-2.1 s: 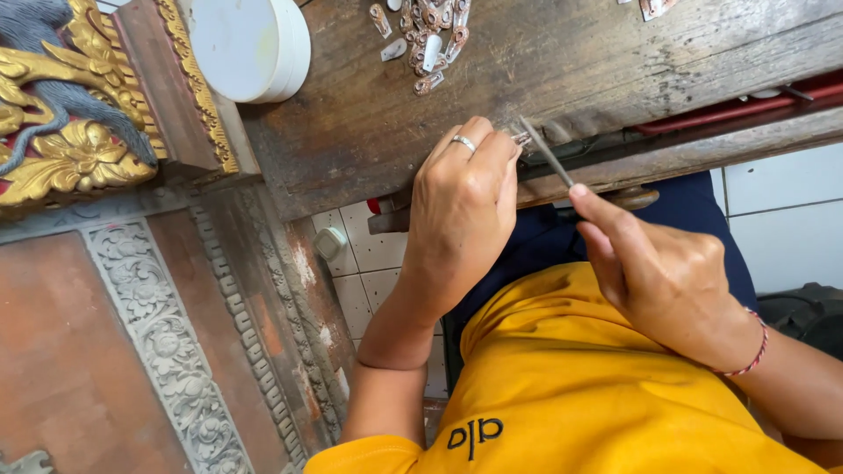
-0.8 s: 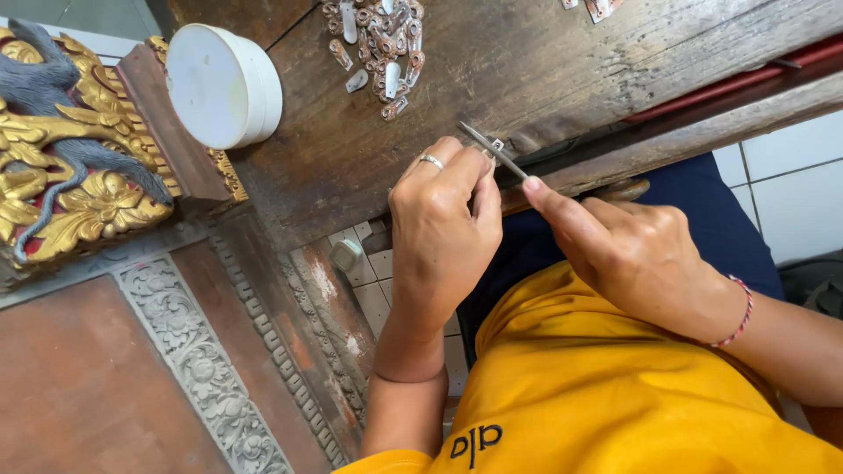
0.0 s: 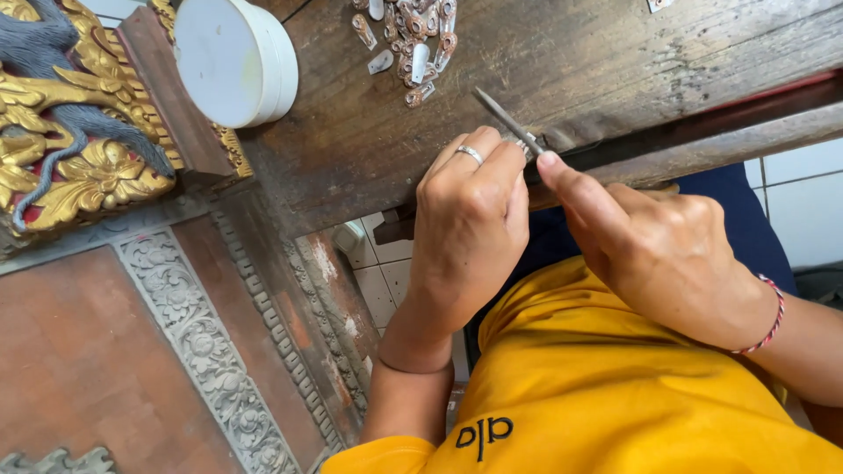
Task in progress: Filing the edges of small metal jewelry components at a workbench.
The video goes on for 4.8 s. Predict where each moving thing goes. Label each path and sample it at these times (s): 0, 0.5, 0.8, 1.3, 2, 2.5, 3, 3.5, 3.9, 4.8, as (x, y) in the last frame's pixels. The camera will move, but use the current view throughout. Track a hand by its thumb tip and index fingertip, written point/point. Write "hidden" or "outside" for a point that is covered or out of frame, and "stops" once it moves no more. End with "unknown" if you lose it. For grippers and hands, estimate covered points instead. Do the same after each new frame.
metal needle file with wooden handle: (533, 146) (579, 193) (538, 151) (541, 156) (564, 175) (571, 143) (567, 172) (570, 183) (587, 169) (547, 152)
right hand: (579, 203)/(550, 166) (615, 243)/(596, 206) (580, 199)/(560, 162) (584, 207)/(557, 174) (604, 224)/(578, 190) (605, 200)/(589, 159) (603, 211)/(581, 186) (602, 223)/(579, 194) (616, 210)/(601, 183) (586, 201)/(562, 170)

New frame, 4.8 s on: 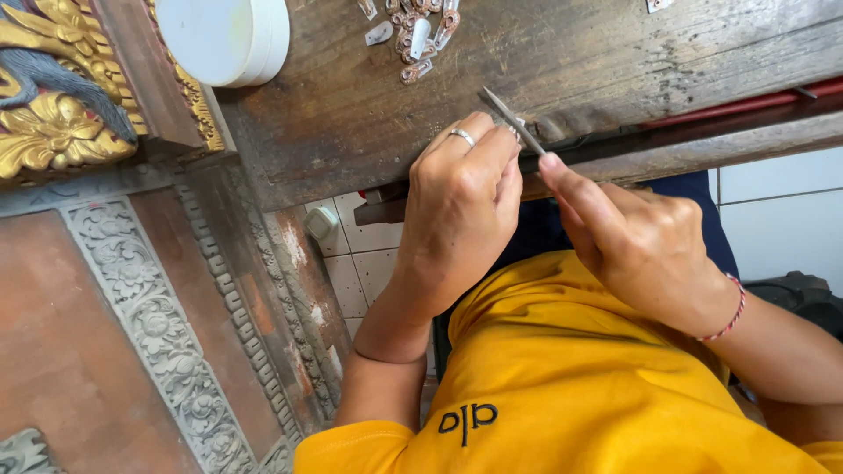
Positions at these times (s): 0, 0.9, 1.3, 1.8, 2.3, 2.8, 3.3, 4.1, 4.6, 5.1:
metal needle file with wooden handle: (536, 146) (557, 138) (552, 183) (555, 187) (587, 153) (563, 190) (579, 186) (563, 190) (559, 183) (563, 183)
right hand: (569, 197)/(549, 165) (577, 198)/(563, 159) (580, 228)/(562, 196) (582, 228)/(565, 200) (603, 212)/(596, 171) (591, 234)/(572, 202) (605, 227)/(592, 198) (592, 234)/(575, 203) stops

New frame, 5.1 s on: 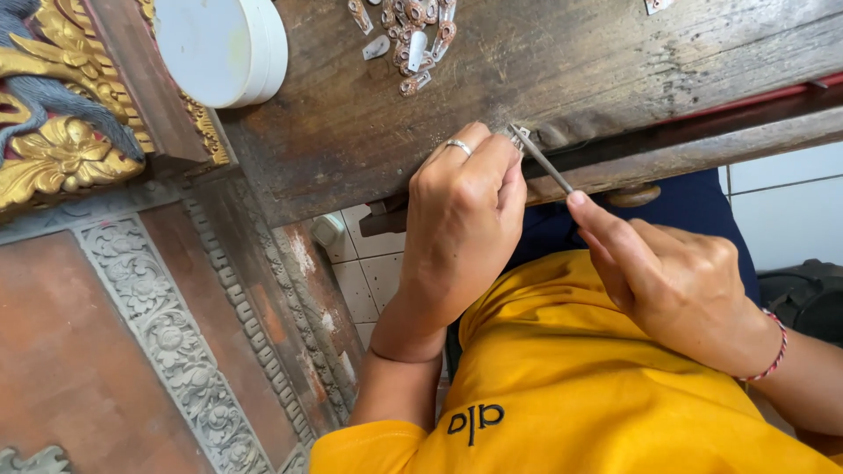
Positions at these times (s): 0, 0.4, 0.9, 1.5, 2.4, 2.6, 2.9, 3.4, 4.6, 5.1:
metal needle file with wooden handle: (565, 184) (555, 130) outside outside outside outside outside (571, 170) stops
small metal jewelry component: (520, 136) (517, 141) (489, 89) (534, 66) (624, 20) (624, 20) (624, 20) (624, 20) hidden hidden
small metal jewelry component: hidden hidden hidden hidden (527, 105) (503, 106) (498, 125) (510, 158) (504, 154) (497, 151)
left hand: (498, 162)/(495, 188) (500, 159)/(493, 187) (456, 99)/(462, 103) outside (503, 109)/(495, 117) (486, 120)/(482, 124) (487, 136)/(481, 142) (499, 168)/(498, 175) (496, 163)/(498, 176) (493, 162)/(489, 180)
right hand: (594, 232)/(578, 198) (588, 183)/(573, 142) outside outside outside outside outside (598, 210)/(584, 180) (600, 210)/(580, 187) (602, 204)/(582, 185)

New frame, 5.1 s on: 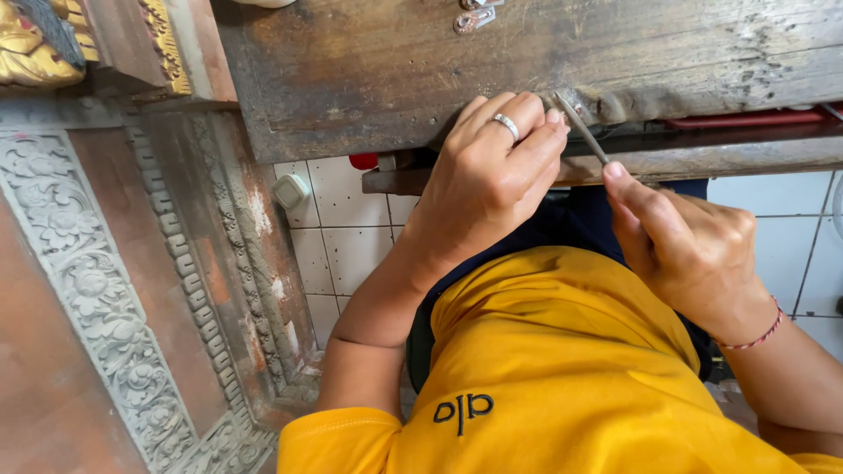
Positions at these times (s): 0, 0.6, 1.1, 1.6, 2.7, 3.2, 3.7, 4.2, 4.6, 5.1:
metal needle file with wooden handle: (601, 155) (590, 146) (586, 149) (611, 178) (616, 155) (582, 135) (586, 161) (591, 174) (607, 170) (577, 146)
right hand: (626, 197)/(612, 173) (613, 190)/(601, 164) (609, 195)/(597, 166) (629, 223)/(624, 192) (627, 208)/(629, 171) (607, 188)/(598, 154) (607, 204)/(596, 173) (608, 220)/(600, 186) (625, 220)/(617, 183) (604, 192)/(590, 162)

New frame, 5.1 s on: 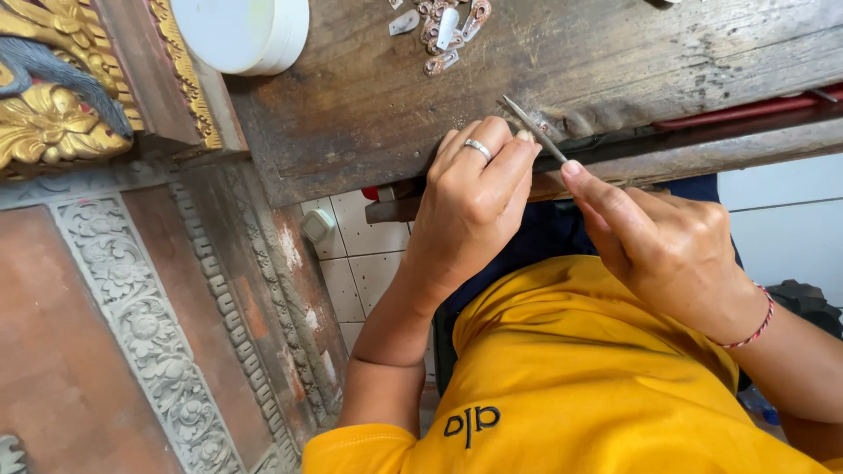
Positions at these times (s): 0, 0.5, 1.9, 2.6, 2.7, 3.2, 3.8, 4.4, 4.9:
metal needle file with wooden handle: (560, 157) (563, 137) (558, 166) (591, 188) (586, 188) (586, 182) (572, 163) (569, 150) (603, 189)
right hand: (593, 198)/(573, 171) (590, 187)/(578, 153) (586, 201)/(572, 177) (618, 234)/(606, 199) (614, 235)/(598, 202) (611, 226)/(596, 195) (602, 206)/(584, 180) (600, 196)/(586, 166) (629, 239)/(619, 203)

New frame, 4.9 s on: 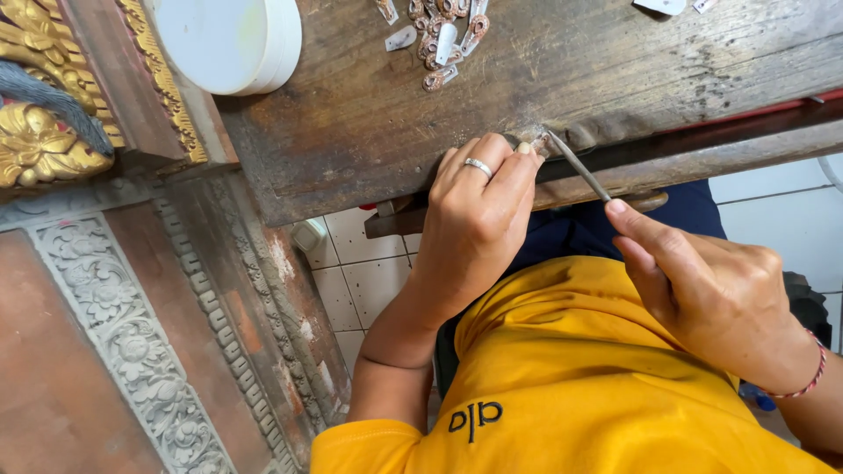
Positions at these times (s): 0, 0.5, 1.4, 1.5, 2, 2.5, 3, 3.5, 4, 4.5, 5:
metal needle file with wooden handle: (602, 194) (570, 182) outside outside outside (783, 50) (578, 153) (580, 151) (592, 174) (592, 182) (612, 156)
small metal jewelry component: hidden hidden hidden hidden hidden (543, 164) (534, 154) (542, 153) (541, 147) stops
left hand: (531, 151)/(521, 181) (523, 153)/(521, 180) outside outside outside (537, 174)/(522, 175) (531, 160)/(520, 145) (533, 152)/(531, 163) (524, 153)/(522, 171) (521, 150)/(520, 181) (529, 152)/(523, 177)
right hand: (630, 243)/(619, 207) (598, 221)/(587, 194) outside outside outside (793, 79)/(768, 117) (607, 194)/(593, 170) (611, 190)/(600, 167) (622, 215)/(610, 191) (617, 217)/(602, 195) (634, 203)/(627, 171)

